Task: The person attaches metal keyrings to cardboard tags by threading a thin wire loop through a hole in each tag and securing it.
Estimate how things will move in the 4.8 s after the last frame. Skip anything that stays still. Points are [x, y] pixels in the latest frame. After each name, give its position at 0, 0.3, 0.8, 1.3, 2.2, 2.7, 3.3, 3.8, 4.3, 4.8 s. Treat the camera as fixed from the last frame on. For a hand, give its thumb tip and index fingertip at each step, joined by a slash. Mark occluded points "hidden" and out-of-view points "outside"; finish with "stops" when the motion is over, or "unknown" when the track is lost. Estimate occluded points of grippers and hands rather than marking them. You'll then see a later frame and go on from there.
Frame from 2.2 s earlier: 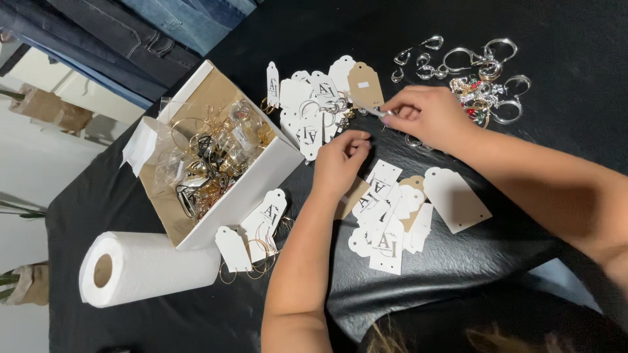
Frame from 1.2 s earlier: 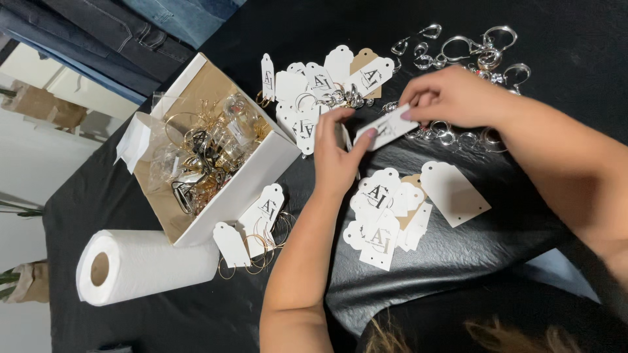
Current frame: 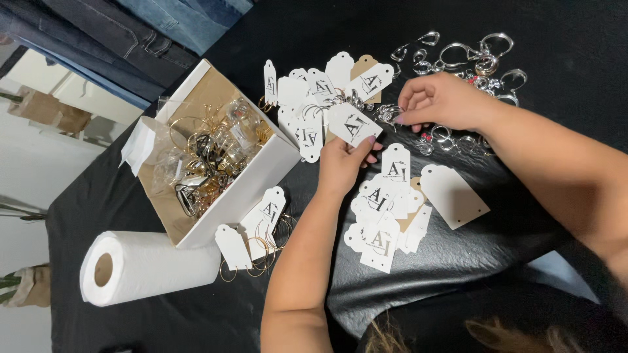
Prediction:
white logo tag with brown back: [353, 125] [347, 119] [345, 116] [345, 121] [348, 113] [342, 121] [348, 127] [352, 128] [355, 129] [360, 127]
small silver earring: [396, 117] [382, 126] [377, 129] [389, 103] [372, 135] [375, 138] [380, 134] [379, 145] stops
left hand: [373, 139]/[372, 145] [358, 141]/[319, 109] [370, 141]/[373, 134] [360, 135]/[367, 136] [359, 130]/[366, 135] [366, 132]/[372, 134] [370, 136]/[372, 133] [370, 145]/[370, 147] [372, 145]/[379, 140] [374, 143]/[378, 145]
right hand: [401, 123]/[401, 115] [390, 132]/[390, 127] [383, 137]/[382, 130] [397, 103]/[394, 95] [377, 136]/[374, 130] [378, 138]/[377, 135] [380, 130]/[376, 123] [379, 142]/[376, 136] [384, 138]/[379, 131] [381, 139]/[378, 136]

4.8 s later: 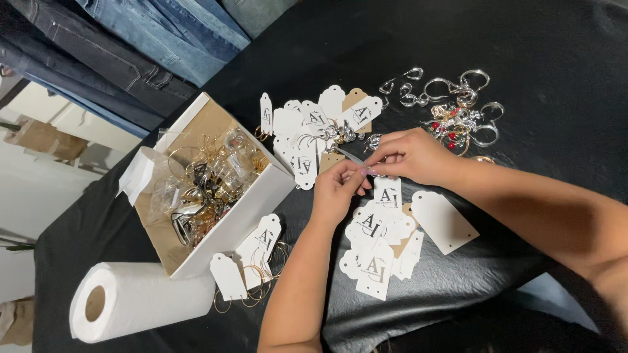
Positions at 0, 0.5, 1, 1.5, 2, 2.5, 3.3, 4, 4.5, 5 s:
white logo tag with brown back: [350, 157] [335, 152] [344, 155] [354, 154] [356, 158] [347, 158] [346, 157] [351, 138] [337, 161] [342, 161]
small silver earring: [371, 173] [366, 160] [371, 173] [381, 171] [384, 176] hidden hidden hidden hidden hidden
small silver earring: hidden hidden [436, 137] [399, 154] [393, 132] [374, 166] [376, 155] [377, 146] [371, 162] [369, 169]
left hand: [364, 171]/[368, 173] [344, 157]/[341, 170] [351, 162]/[311, 130] [362, 166]/[363, 153] [364, 166]/[364, 162] [358, 158]/[359, 156] [353, 157]/[355, 155] [367, 164]/[366, 163] [363, 166]/[360, 162] [361, 169]/[361, 167]
right hand: [371, 168]/[367, 165] [372, 168]/[368, 162] [448, 138]/[440, 133] [402, 151]/[402, 143] [400, 126]/[397, 119] [376, 164]/[379, 164] [370, 172]/[377, 172] [384, 139]/[381, 134] [370, 157]/[366, 154] [369, 162]/[364, 160]

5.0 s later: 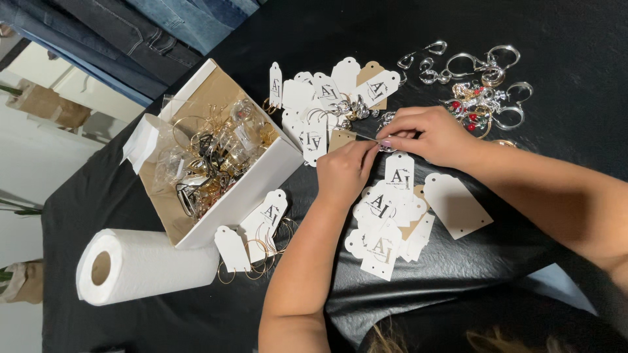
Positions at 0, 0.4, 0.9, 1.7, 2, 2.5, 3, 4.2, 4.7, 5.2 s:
white logo tag with brown back: [359, 135] [355, 135] [358, 131] [357, 130] [359, 128] [314, 84] stops
white logo tag with brown back: [341, 139] [341, 139] [341, 139] [341, 139] [341, 139] [341, 139] [352, 145] [376, 161] stops
left hand: [376, 146]/[375, 144] [374, 146]/[373, 145] [372, 147]/[374, 142] [373, 146]/[377, 144] [362, 129]/[367, 152] [324, 124]/[309, 112] [354, 166]/[350, 148] [354, 160]/[372, 147] [374, 161]/[375, 137] [368, 163]/[377, 138]
right hand: [385, 139]/[380, 137] [383, 140]/[380, 138] [384, 138]/[382, 136] [386, 139]/[382, 135] [382, 146]/[382, 145] [408, 104]/[407, 98] [405, 136]/[400, 123] [440, 101]/[429, 94] [453, 88]/[441, 84] [437, 111]/[436, 105]

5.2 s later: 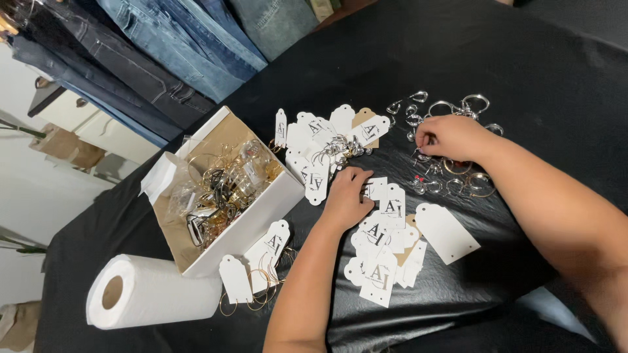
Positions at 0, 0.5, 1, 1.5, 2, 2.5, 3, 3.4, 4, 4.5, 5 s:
white logo tag with brown back: [370, 189] [368, 189] [363, 182] [355, 183] [356, 176] [365, 169] [375, 170] [373, 167] [361, 150] [352, 142] [373, 101]
large silver hoop: [442, 110] [442, 110] [442, 110] [442, 110] [442, 110] [442, 110] [442, 110] [442, 110] [442, 110] [441, 108] [426, 105]
left hand: [364, 198]/[371, 175] [361, 198]/[365, 178] [367, 202]/[366, 179] [363, 198]/[366, 182] [362, 184]/[368, 169] [365, 185]/[370, 172] [363, 183]/[368, 174] [366, 180]/[363, 165] [360, 173]/[340, 155] [344, 175]/[356, 164] [369, 143]/[376, 132]
right hand: [423, 152]/[422, 147] [435, 144]/[428, 140] [433, 137]/[420, 138] [397, 129]/[395, 126] [434, 115]/[429, 107] [468, 79]/[469, 70] [467, 79]/[459, 82] [445, 104]/[443, 100] [394, 164]/[390, 158] [441, 101]/[440, 94] [433, 100]/[434, 94]

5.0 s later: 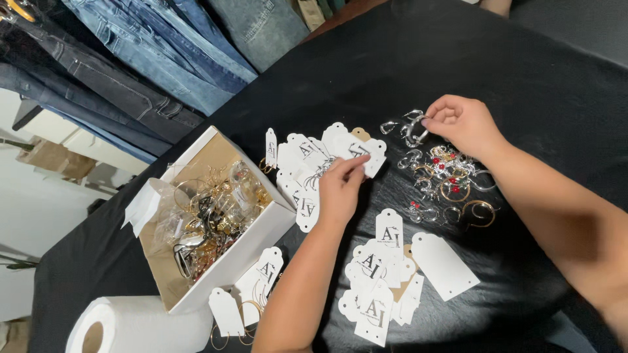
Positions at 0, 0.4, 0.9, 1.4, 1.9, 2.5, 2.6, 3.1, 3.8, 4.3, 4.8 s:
white logo tag with brown back: [359, 155] [368, 141] [361, 139] [362, 139] [368, 143] [378, 143] [378, 136] [388, 141] [376, 155] [379, 155] [365, 154]
large silver hoop: [419, 130] [406, 138] [396, 146] [396, 149] [400, 149] [411, 154] [413, 150] [405, 162] [407, 161] [407, 161] [402, 164]
left hand: [361, 171]/[367, 159] [372, 157]/[375, 144] [368, 157]/[368, 141] [367, 158]/[368, 143] [369, 165]/[374, 148] [380, 160]/[365, 136] [387, 163]/[371, 150] [392, 159]/[393, 155] [391, 163]/[389, 162] [390, 166]/[390, 163] [384, 154]/[384, 164]
right hand: [426, 125]/[427, 119] [418, 147]/[414, 149] [404, 157]/[405, 159] [403, 159]/[403, 159] [405, 160]/[401, 141] [404, 156]/[401, 141] [403, 148]/[402, 137] [396, 154]/[396, 142] [405, 160]/[403, 144] [405, 160]/[405, 145] [399, 159]/[393, 152]

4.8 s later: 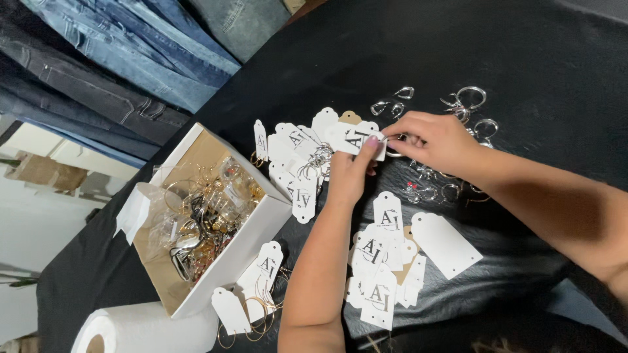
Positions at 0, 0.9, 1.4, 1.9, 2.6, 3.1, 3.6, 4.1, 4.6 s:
white logo tag with brown back: [356, 139] [350, 133] [342, 126] [357, 131] [366, 138] [369, 110] [369, 133] [371, 128] [380, 134]
large silver hoop: [395, 146] [381, 140] [376, 132] hidden hidden hidden hidden hidden hidden
large silver hoop: [471, 98] [447, 81] [391, 143] [387, 143] [393, 141] [397, 140] [394, 153] [398, 151] [400, 151]
left hand: [376, 137]/[377, 147] [350, 139]/[337, 113] [350, 137]/[330, 109] [362, 142]/[351, 114] [370, 150]/[366, 125] [384, 138]/[384, 138] [379, 147]/[381, 151] [379, 142]/[383, 145] [380, 141]/[382, 144]
right hand: [392, 141]/[386, 134] [455, 92]/[454, 92] [402, 133]/[397, 135] [395, 140]/[393, 138] [388, 153]/[385, 150] [399, 132]/[396, 122] [394, 143]/[391, 139] [396, 138]/[395, 135] [399, 137]/[397, 133]

